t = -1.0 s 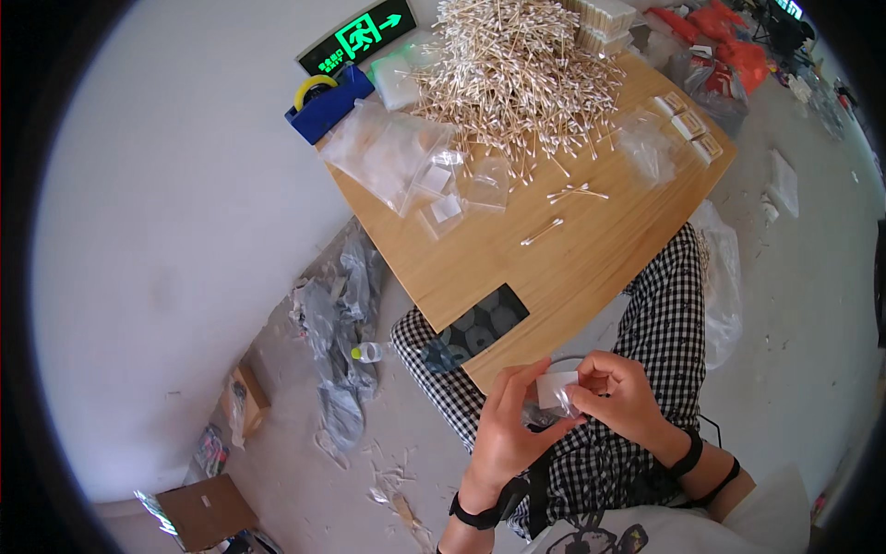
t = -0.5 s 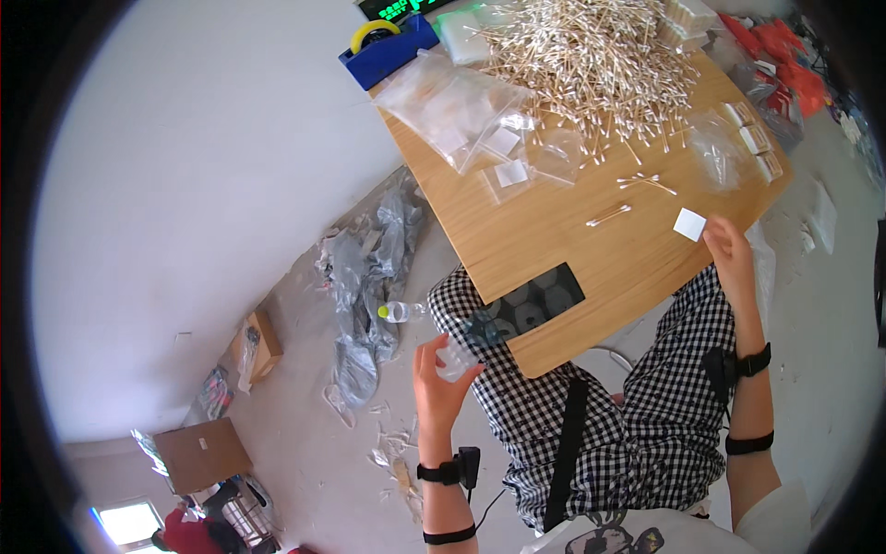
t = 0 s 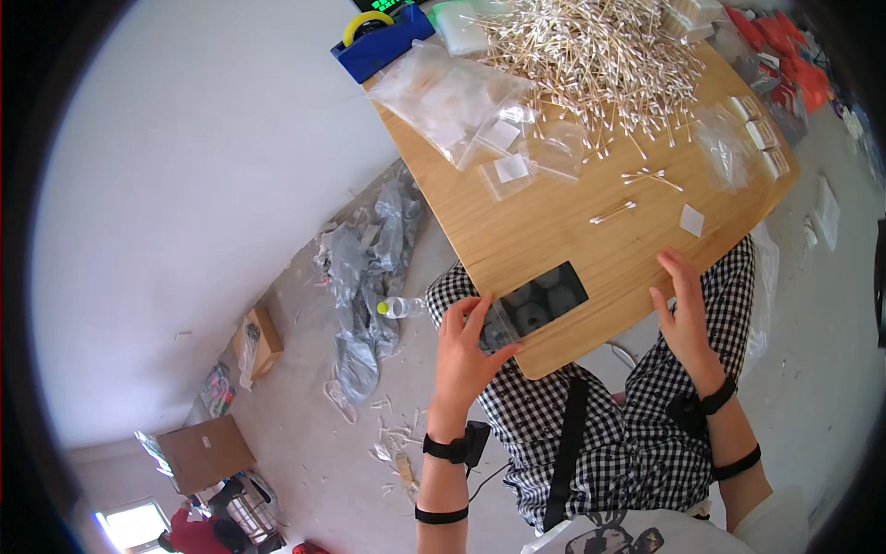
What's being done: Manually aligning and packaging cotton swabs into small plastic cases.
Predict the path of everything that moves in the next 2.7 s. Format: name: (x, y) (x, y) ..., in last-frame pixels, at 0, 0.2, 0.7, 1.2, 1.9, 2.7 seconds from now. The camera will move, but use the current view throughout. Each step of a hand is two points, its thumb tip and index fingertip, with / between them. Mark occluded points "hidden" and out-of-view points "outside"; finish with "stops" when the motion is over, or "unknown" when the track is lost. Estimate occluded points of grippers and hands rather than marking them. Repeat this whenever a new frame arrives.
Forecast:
small bunch of cotton swabs: (651, 177) (651, 177) (651, 177) (651, 177) (642, 209) (632, 225)
pair of cotton swabs: (612, 213) (612, 213) (612, 213) (612, 213) (612, 213) (627, 231)
left hand: (515, 349)/(489, 295) (509, 345)/(489, 293) (569, 337)/(567, 293) (587, 201)/(587, 171) (590, 151)/(583, 133) (609, 259)/(612, 232)
right hand: (658, 290)/(664, 257) (647, 290)/(652, 260) (641, 288)/(647, 266) (672, 202)/(671, 178) (630, 233)/(625, 223) (638, 247)/(627, 219)

